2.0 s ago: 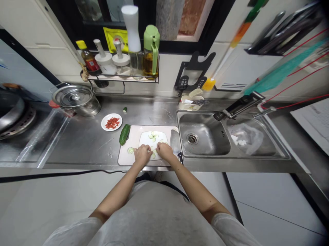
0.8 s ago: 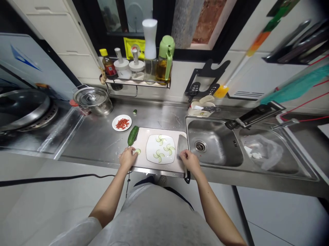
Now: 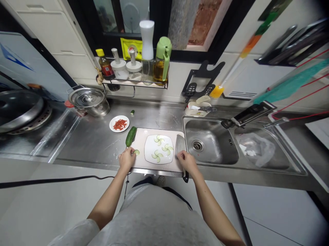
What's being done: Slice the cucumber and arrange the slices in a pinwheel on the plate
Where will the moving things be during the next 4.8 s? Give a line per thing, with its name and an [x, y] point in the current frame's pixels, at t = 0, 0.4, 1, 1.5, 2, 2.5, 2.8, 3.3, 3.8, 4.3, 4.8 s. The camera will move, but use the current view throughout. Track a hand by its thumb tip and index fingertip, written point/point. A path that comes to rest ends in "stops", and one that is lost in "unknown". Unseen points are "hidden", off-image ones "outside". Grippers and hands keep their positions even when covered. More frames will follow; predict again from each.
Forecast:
thin cucumber slice: [137, 152] [136, 152] [149, 153] [153, 152] [154, 151] [153, 149] [152, 147] [149, 147] stops
left hand: [134, 153]/[134, 152] [134, 151]/[134, 150] [149, 153]/[147, 151] [150, 147]/[149, 151] [154, 148]/[151, 146] [154, 146]/[150, 142] [153, 146]/[149, 141] [148, 145]/[147, 141] stops
right hand: [179, 155]/[179, 157] [177, 153]/[177, 155] [153, 151]/[152, 150] [156, 150]/[156, 151] [157, 150]/[156, 151] [156, 150]/[156, 151] [155, 149]/[155, 151] [151, 148]/[151, 149] stops

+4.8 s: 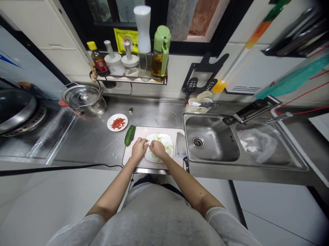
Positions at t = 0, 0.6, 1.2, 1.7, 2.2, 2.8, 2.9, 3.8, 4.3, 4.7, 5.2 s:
thin cucumber slice: [134, 153] [134, 153] [134, 153] [134, 153] [134, 153] [135, 152] [136, 153] [153, 147] stops
left hand: [147, 144]/[148, 141] [148, 144]/[148, 141] [148, 144]/[148, 141] [138, 142]/[139, 140] [129, 152]/[129, 149] [135, 153]/[134, 151] [135, 153]/[135, 151] [150, 143]/[149, 141] [151, 146]/[150, 139] stops
right hand: [151, 145]/[151, 147] [151, 146]/[151, 148] [151, 146]/[152, 148] [153, 146]/[151, 147] [180, 149]/[178, 149] [177, 151]/[175, 151] [176, 151]/[175, 151] [156, 145]/[155, 145] [155, 148]/[155, 149] stops

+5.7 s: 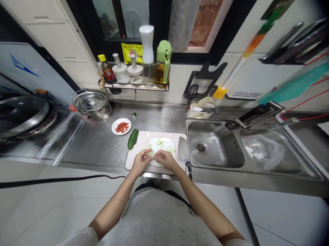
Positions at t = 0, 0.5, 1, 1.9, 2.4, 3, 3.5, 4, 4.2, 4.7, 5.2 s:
thin cucumber slice: [153, 156] [151, 151] stops
left hand: [153, 157]/[152, 151] [149, 152]/[149, 149] [148, 151]/[149, 148] [149, 150]/[150, 148] [149, 150]/[151, 150] [150, 148]/[150, 147] [150, 148]/[150, 147] [146, 146]/[145, 144] [141, 145]/[139, 142] [124, 135]/[123, 133] [122, 127]/[122, 127]
right hand: [155, 157]/[155, 157] [153, 150]/[154, 149] [153, 148]/[154, 147] [153, 147]/[155, 146] [155, 146]/[156, 145] [189, 153]/[188, 154] [187, 154]/[186, 155] [188, 153]/[187, 155] [188, 153]/[187, 155] [185, 152]/[185, 154] [159, 159]/[160, 161]

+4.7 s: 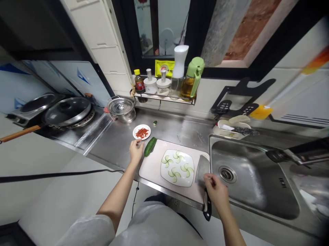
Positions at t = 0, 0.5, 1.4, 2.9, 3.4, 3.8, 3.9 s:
left hand: [143, 142]/[142, 140] [142, 133]/[142, 133] [146, 130]/[144, 131] [172, 149]/[172, 149] [182, 166]/[179, 167] [180, 164]/[178, 164] [180, 163]/[177, 163]
right hand: [205, 176]/[205, 178] [174, 176]/[174, 178] [171, 169]/[171, 171] [180, 154]/[179, 156] [182, 166]/[181, 168] [181, 164]/[180, 165] [181, 163]/[180, 165]

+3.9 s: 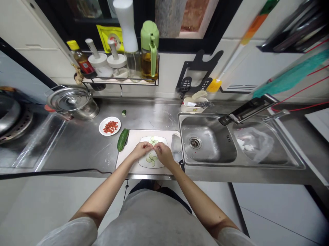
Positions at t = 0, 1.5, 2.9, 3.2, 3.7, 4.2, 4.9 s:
left hand: [154, 147]/[153, 148] [151, 141]/[152, 140] [151, 141]/[152, 139] [151, 140]/[151, 138] [152, 151]/[154, 160] [148, 158]/[156, 164] [151, 159]/[157, 165]
right hand: [156, 147]/[155, 149] [155, 140]/[155, 142] [155, 140]/[155, 141] [157, 140]/[156, 140] [155, 156]/[154, 157] [150, 172]/[149, 170] [153, 167]/[151, 168]

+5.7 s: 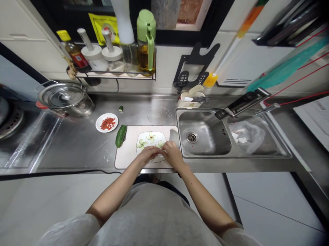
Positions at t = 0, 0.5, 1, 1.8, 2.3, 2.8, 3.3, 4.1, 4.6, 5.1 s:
left hand: [161, 149]/[159, 151] [163, 146]/[161, 146] [158, 144]/[158, 142] [159, 144]/[158, 143] [159, 144]/[159, 143] [159, 144]/[159, 143] [155, 140]/[154, 140] [126, 139]/[125, 139] [104, 128]/[105, 127] [106, 124]/[106, 124]
right hand: [160, 150]/[162, 150] [164, 146]/[164, 147] [163, 144]/[163, 145] [163, 143]/[163, 144] [163, 143]/[162, 144] [163, 143]/[162, 144] [168, 141]/[167, 142] [170, 144]/[170, 145] stops

